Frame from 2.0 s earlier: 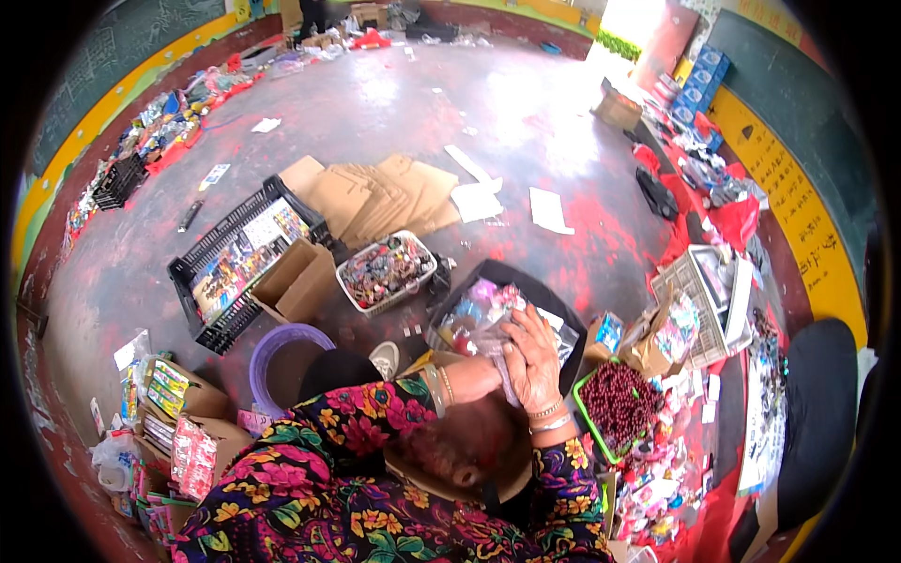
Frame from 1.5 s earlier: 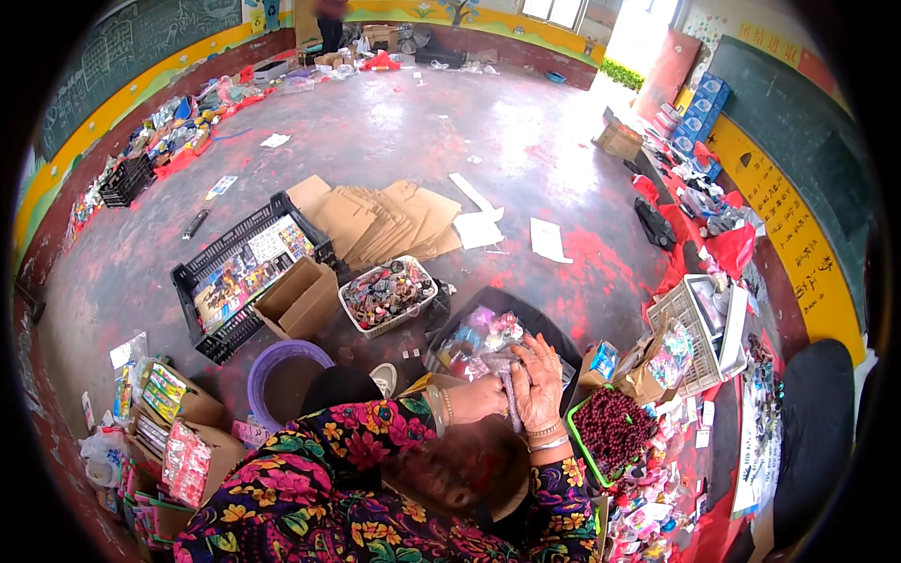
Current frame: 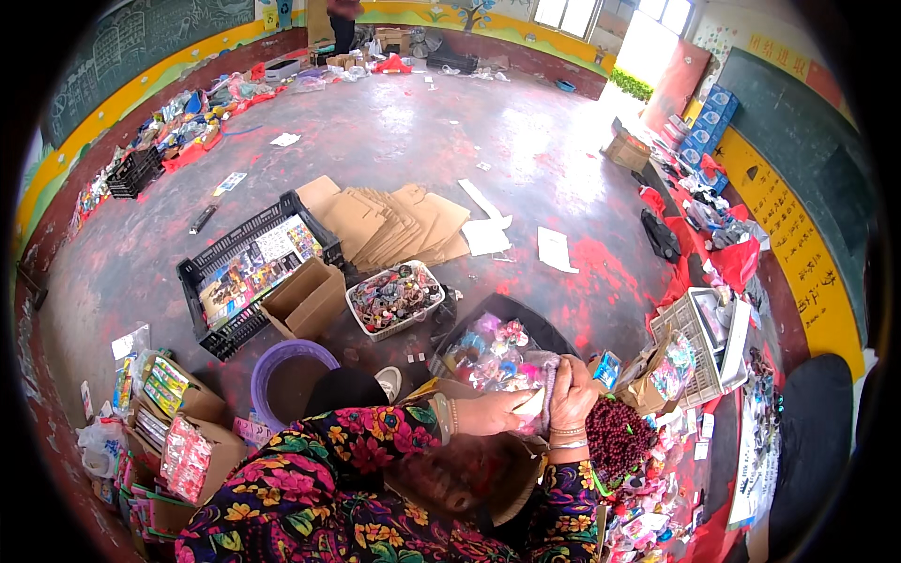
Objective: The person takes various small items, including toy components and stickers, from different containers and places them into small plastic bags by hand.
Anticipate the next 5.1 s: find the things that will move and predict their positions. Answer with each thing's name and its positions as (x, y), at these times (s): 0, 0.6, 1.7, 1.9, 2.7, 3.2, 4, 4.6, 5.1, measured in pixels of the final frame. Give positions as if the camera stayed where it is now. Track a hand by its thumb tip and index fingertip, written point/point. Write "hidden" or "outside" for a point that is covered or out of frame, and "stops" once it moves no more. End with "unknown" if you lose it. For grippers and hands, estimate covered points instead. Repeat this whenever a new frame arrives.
mauve wiping cloth: (548, 387) (612, 371) (561, 377) (546, 384) (553, 406) (556, 405) (528, 358) (571, 380) (539, 396)
clear packets of pink and yellow accessories: (524, 387) (527, 362) (524, 357) (522, 365) (523, 409) (526, 415) (507, 376) (520, 352) (520, 346)
left hand: (523, 421)/(538, 404) (519, 368)/(530, 351) (501, 342)/(522, 340) (512, 358)/(526, 349) (520, 377)/(527, 374) (521, 398)/(535, 390) (514, 382)/(530, 364) (502, 344)/(518, 333) (510, 342)/(526, 317)
right hand: (568, 363)/(566, 360) (652, 365)/(634, 342) (586, 354)/(568, 343) (556, 360)/(551, 353) (543, 394)/(540, 379) (550, 390)/(548, 377) (528, 365)/(543, 341) (604, 365)/(592, 353) (557, 368)/(545, 356)

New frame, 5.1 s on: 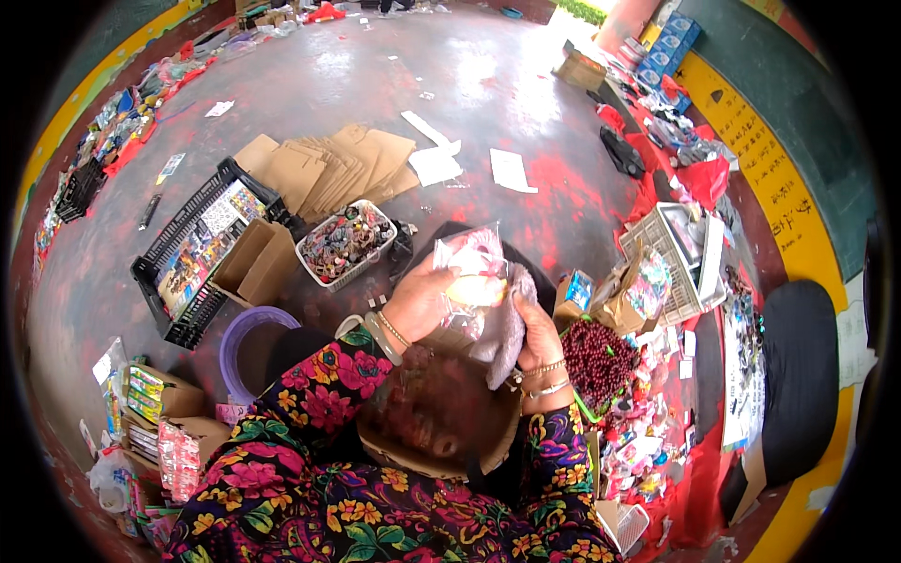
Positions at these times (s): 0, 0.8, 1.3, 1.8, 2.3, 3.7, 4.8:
mauve wiping cloth: (504, 327) (523, 328) (479, 291) (521, 302) (571, 299) (476, 294) (518, 316)
clear packets of pink and yellow accessories: (472, 274) (482, 298) (463, 297) (494, 329) (480, 285) (478, 321) (481, 282)
left hand: (458, 271)/(474, 241) (465, 284)/(482, 273) (475, 307)/(488, 296) (493, 325)/(513, 307) (461, 268)/(485, 257) (482, 337)/(505, 302) (479, 301)/(494, 254)
right hand: (519, 294)/(504, 282) (524, 304)/(522, 290) (481, 301)/(483, 274) (536, 284)/(526, 274) (608, 287)/(588, 273) (483, 304)/(488, 270) (514, 300)/(516, 282)

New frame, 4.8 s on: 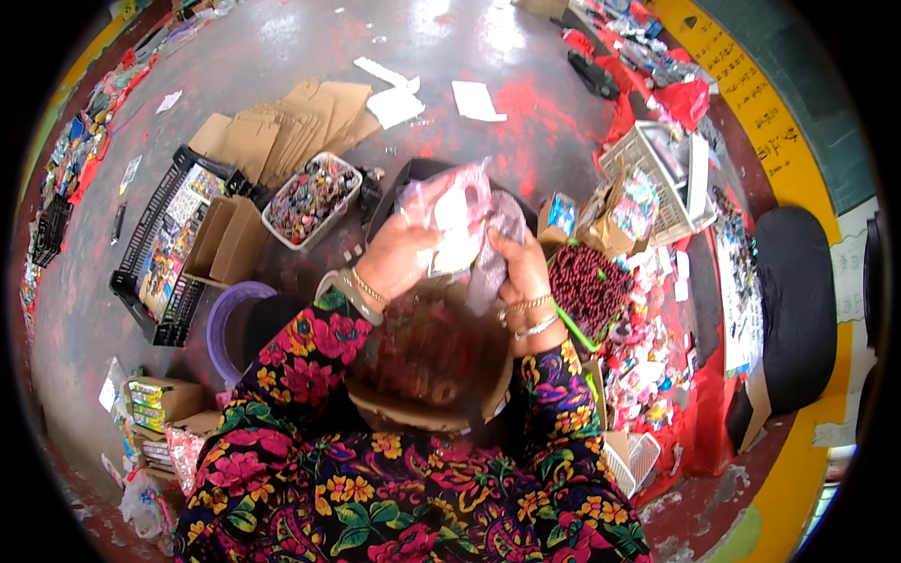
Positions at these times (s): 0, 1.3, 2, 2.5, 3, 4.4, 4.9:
mauve wiping cloth: (497, 246) (509, 245) (536, 220) (508, 244) (480, 269) (508, 306) (519, 300)
clear packets of pink and yellow accessories: (448, 214) (450, 206) (454, 228) (465, 261) (445, 294) (499, 237) (468, 226)
left hand: (448, 235)/(459, 181) (426, 203)/(442, 178) (441, 228)/(449, 203) (453, 267)/(475, 237) (442, 283)/(467, 265) (414, 195)/(432, 179) (426, 200)/(447, 192)
right hand: (490, 230)/(490, 210) (526, 215)/(512, 194) (544, 212)/(542, 180) (514, 215)/(509, 212) (472, 266)/(472, 242) (527, 235)/(522, 229) (516, 240)/(515, 243)

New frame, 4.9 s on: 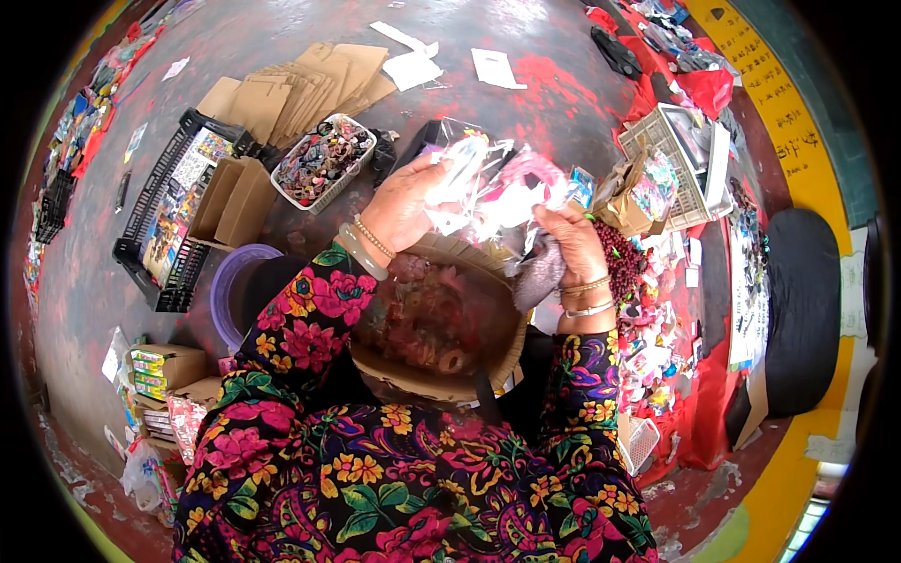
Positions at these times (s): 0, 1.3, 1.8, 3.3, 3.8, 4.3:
mauve wiping cloth: (539, 270) (545, 242) (536, 270) (462, 331) (452, 329) hidden
clear packets of pink and yellow accessories: (490, 190) (478, 195) (511, 213) (450, 207) hidden hidden
left hand: (448, 160)/(470, 153) (471, 202)/(484, 168) (465, 183)/(481, 171) (445, 187)/(465, 183) (478, 232)/(490, 239) (485, 436)/(553, 439)
right hand: (539, 208)/(538, 211) (551, 193)/(547, 178) (536, 226)/(535, 221) (477, 313)/(480, 317) (455, 297)/(448, 302) (531, 231)/(527, 227)

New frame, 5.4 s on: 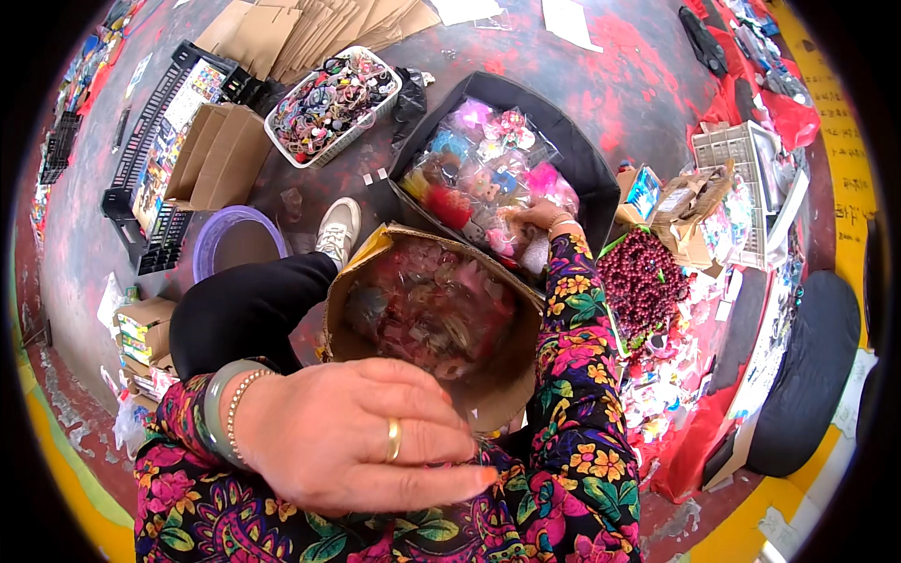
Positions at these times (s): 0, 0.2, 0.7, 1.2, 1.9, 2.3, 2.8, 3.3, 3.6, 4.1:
mauve wiping cloth: (536, 255) (543, 255) (608, 286) (512, 383) (663, 354) (680, 327) (697, 351) (694, 344) (706, 391) (517, 320)
clear packets with yellow feather and pink ornaments: hidden hidden (615, 200) (547, 255) (503, 258) (527, 321) (551, 344) (543, 376) (506, 287) (473, 200)
left hand: (432, 483)/(472, 476) (421, 447)/(479, 436) (483, 284)/(509, 216) (506, 259)/(555, 240) (447, 207)/(504, 208) (476, 283)/(537, 290) (507, 302)/(556, 300) (525, 315)/(564, 333) (456, 249)/(517, 257) (371, 152)/(465, 137)
right hand: (512, 219)/(518, 214) (527, 217)/(531, 213) (645, 230)/(637, 214) (570, 303)/(562, 260) (789, 315)/(775, 298) (801, 288)/(794, 266) (809, 297)/(809, 292) (795, 278)/(791, 265) (795, 349)/(799, 315) (551, 257)/(543, 234)

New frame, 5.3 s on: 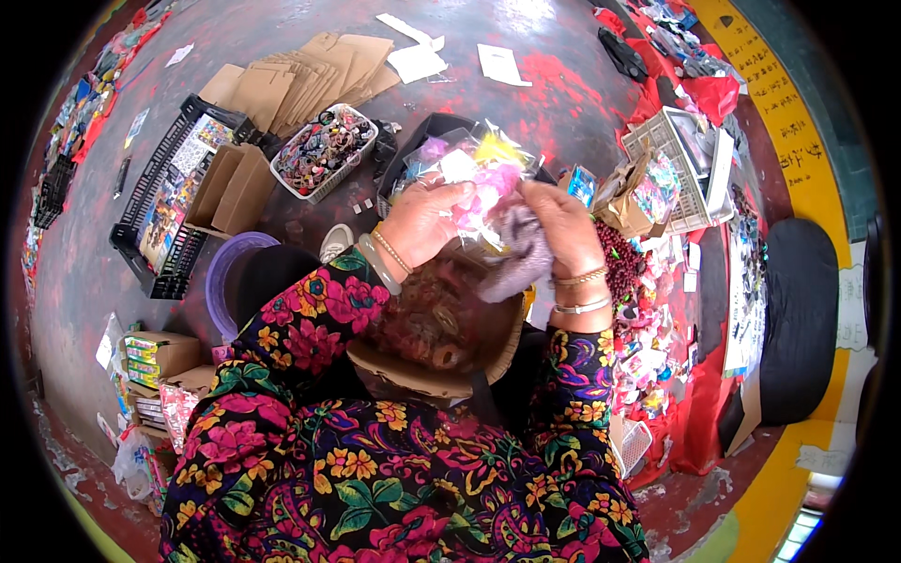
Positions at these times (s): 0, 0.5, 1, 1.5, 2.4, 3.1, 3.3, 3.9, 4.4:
mauve wiping cloth: (518, 253) (497, 200) (492, 194) (559, 185) (462, 202) (536, 239) (529, 236) (579, 258) (532, 258)
clear packets with yellow feather and pink ornaments: (483, 183) (476, 193) (477, 194) (490, 201) (483, 170) (502, 194) (506, 192) (507, 193) (476, 194)
left hand: (464, 185)/(472, 173) (472, 196)/(481, 181) (478, 210)/(494, 190) (486, 204)/(497, 189) (466, 185)/(480, 167) (468, 189)/(483, 164) (470, 193)/(490, 190) (461, 178)/(471, 172) (478, 206)/(486, 173)
right hand: (526, 186)/(514, 192) (502, 199)/(510, 166) (491, 181)/(511, 145) (551, 173)/(575, 147) (458, 211)/(471, 173) (535, 186)/(520, 177) (538, 184)/(527, 175) (575, 198)/(562, 196) (521, 192)/(515, 197)

